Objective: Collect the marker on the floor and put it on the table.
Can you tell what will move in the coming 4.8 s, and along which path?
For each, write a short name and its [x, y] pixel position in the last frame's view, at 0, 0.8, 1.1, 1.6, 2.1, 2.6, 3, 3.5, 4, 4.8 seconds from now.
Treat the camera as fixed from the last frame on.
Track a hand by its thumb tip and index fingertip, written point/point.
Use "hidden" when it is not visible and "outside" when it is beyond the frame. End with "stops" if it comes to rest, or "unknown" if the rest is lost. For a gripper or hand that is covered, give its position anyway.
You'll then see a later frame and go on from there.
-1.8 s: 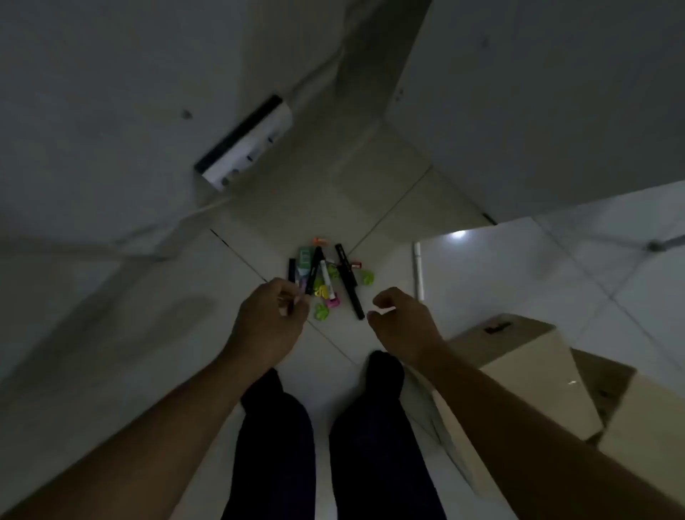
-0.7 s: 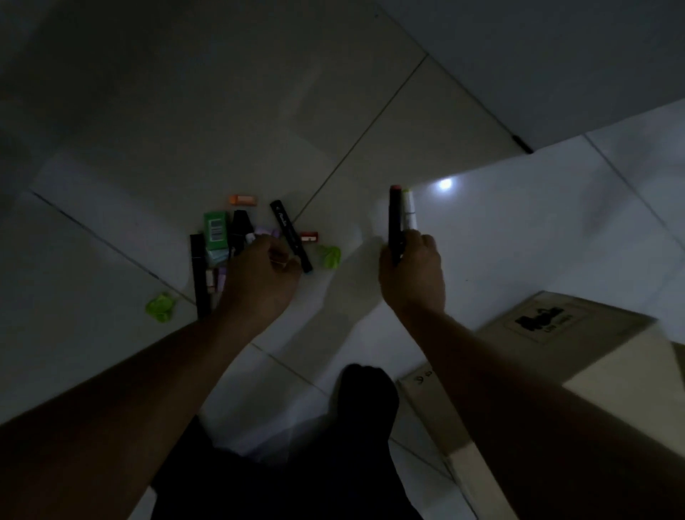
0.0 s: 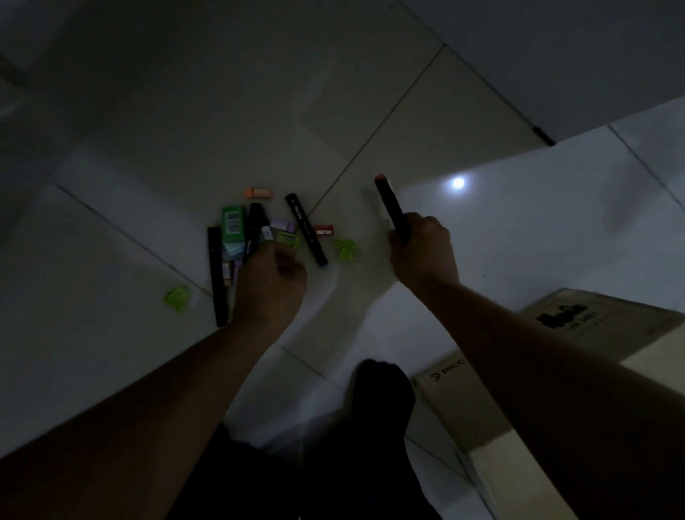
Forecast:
bunch of black and white markers: [396, 214] [293, 219] [260, 233] [269, 235] [242, 244] [196, 250] [185, 248] [196, 265] hidden hidden
left hand: [293, 263]/[296, 255] [237, 275]/[208, 265] [249, 275]/[221, 263] [257, 283]/[207, 258] [217, 290]/[184, 273] [164, 298]/[129, 284] [124, 295]/[99, 289] [108, 318]/[84, 308] outside unknown
right hand: [396, 227]/[400, 220] [309, 229]/[314, 221] [272, 248]/[273, 235] [274, 251]/[289, 233] [242, 260]/[261, 248] [202, 272]/[220, 257] [202, 264]/[216, 245] [186, 276]/[214, 257] unknown

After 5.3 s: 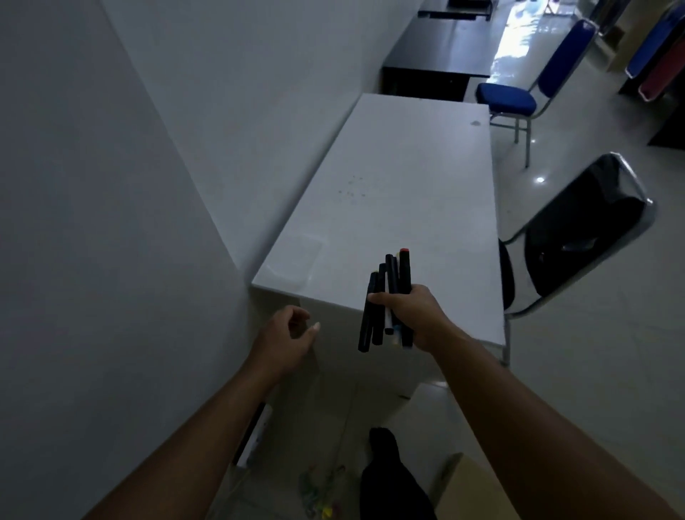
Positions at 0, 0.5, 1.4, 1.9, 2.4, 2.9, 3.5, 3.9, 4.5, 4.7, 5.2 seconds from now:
bunch of black and white markers: [386, 300] [333, 233] [308, 261] [303, 262] [306, 260] [307, 261] [308, 259] [308, 263] stops
left hand: [318, 325]/[310, 316] [295, 269]/[287, 270] [304, 271]/[284, 265] [314, 274]/[293, 269] [318, 279]/[297, 277] [312, 269]/[290, 264] [319, 277]/[296, 272] [318, 276]/[294, 271] [317, 276]/[292, 271] [317, 275]/[298, 274] [316, 275]/[292, 270]
right hand: [370, 296]/[378, 297] [329, 236]/[328, 229] [316, 255]/[310, 256] [311, 254]/[301, 254] [313, 252]/[311, 253] [316, 252]/[304, 254] [305, 249]/[298, 253] [306, 251]/[298, 258] [308, 253]/[294, 259] [308, 251]/[303, 257] [306, 244]/[302, 254]

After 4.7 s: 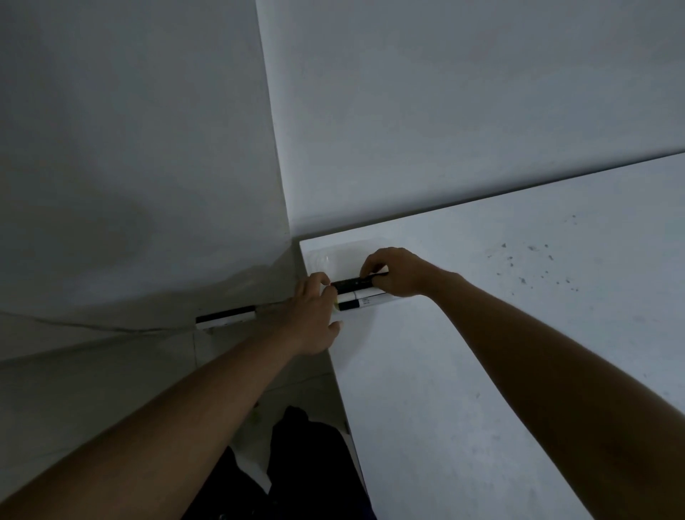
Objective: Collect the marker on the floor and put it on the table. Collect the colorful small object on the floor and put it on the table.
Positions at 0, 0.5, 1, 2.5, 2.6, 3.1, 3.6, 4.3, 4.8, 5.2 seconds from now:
green and yellow plastic clips: hidden hidden hidden hidden hidden [167, 399] [189, 390] [207, 416] [220, 416] [222, 417]
pink and green plastic clips: hidden hidden hidden [193, 424] [193, 424] [193, 424] [219, 419] [231, 424] [240, 420] [239, 420]
left hand: [344, 320]/[335, 291] [343, 318]/[335, 281] [334, 307]/[328, 273] [79, 419]/[97, 399] [91, 422]/[108, 404] [168, 404]/[173, 394] [194, 406]/[198, 395] [210, 420]/[212, 415] [218, 421]/[220, 418] [215, 424]/[223, 415]
right hand: [374, 279]/[364, 278] [383, 269]/[370, 272] [398, 260]/[379, 261] [146, 418]/[163, 406] [156, 429]/[171, 418] [208, 424]/[215, 419] [215, 424]/[225, 414] [228, 422]/[242, 415] [248, 417]/[256, 411] [244, 422]/[254, 411]

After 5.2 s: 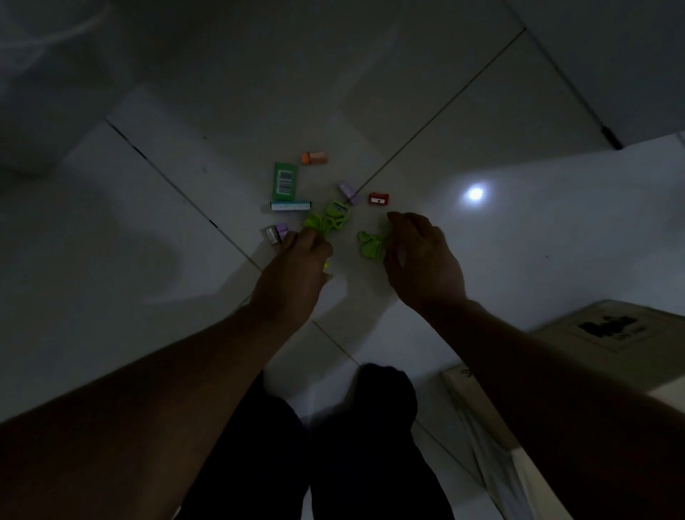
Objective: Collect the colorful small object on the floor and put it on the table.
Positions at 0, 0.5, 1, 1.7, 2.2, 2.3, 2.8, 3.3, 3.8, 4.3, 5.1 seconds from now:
green and yellow plastic clips: [325, 265] [321, 267] [326, 277] [320, 259] [315, 247] [314, 245] [310, 252] [297, 278] [319, 272] [321, 268] hidden
pink and green plastic clips: [375, 246] [369, 243] hidden hidden hidden hidden hidden hidden hidden [357, 257] hidden
left hand: [322, 285]/[324, 259] [321, 272]/[313, 244] [317, 285]/[321, 264] [326, 273]/[322, 227] [322, 261]/[310, 238] [318, 257]/[309, 236] [303, 262]/[303, 234] [309, 294]/[302, 272] [318, 283]/[316, 264] [334, 285]/[327, 251] unknown
right hand: [388, 244]/[391, 212] [371, 250]/[369, 221] [372, 257]/[353, 228] [352, 237]/[339, 197] [357, 250]/[340, 214] [350, 249]/[330, 219] [357, 249]/[339, 228] [356, 247]/[341, 230] [357, 250]/[336, 220] [366, 260]/[356, 214] unknown

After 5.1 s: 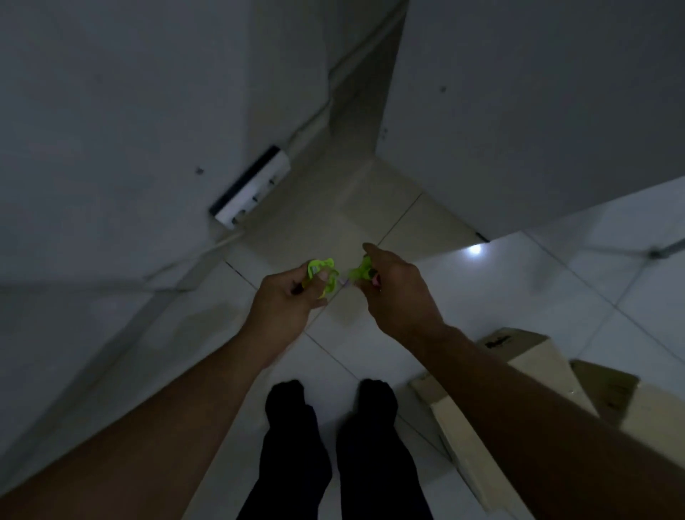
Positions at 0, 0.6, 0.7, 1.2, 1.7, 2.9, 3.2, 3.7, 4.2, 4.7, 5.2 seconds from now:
green and yellow plastic clips: [322, 276] [305, 161] hidden hidden hidden hidden hidden hidden outside outside outside
pink and green plastic clips: [366, 273] [609, 130] outside hidden hidden outside stops
left hand: [326, 273]/[330, 263] [336, 93]/[279, 103] unknown
right hand: [359, 279]/[365, 241] [655, 124]/outside unknown

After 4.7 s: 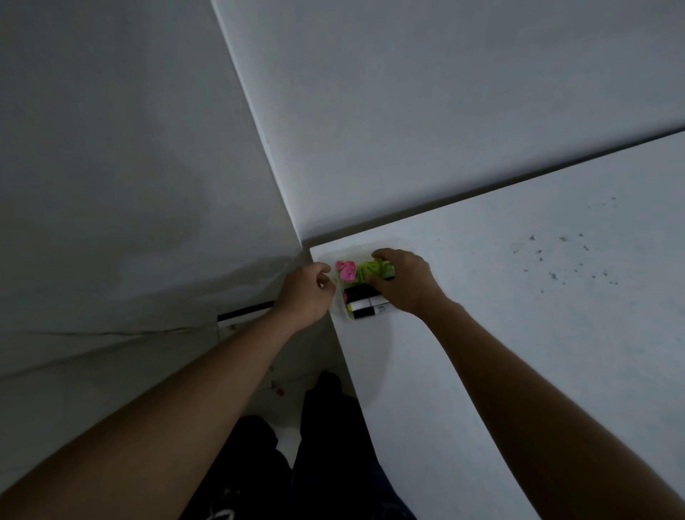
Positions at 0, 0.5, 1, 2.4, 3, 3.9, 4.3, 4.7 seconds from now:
left hand: [331, 279]/[328, 264] [338, 280]/[330, 261] [328, 282]/[321, 265] [168, 403]/[176, 394] [215, 398]/[215, 394] [241, 388]/[239, 384] [246, 388]/[243, 381] [245, 385]/[246, 383]
right hand: [368, 277]/[376, 254] [366, 271]/[377, 250] [372, 264]/[380, 252] [206, 423]/[215, 417] [252, 408]/[255, 405] [275, 387]/[282, 386] [268, 383]/[273, 382] [272, 378]/[276, 376]

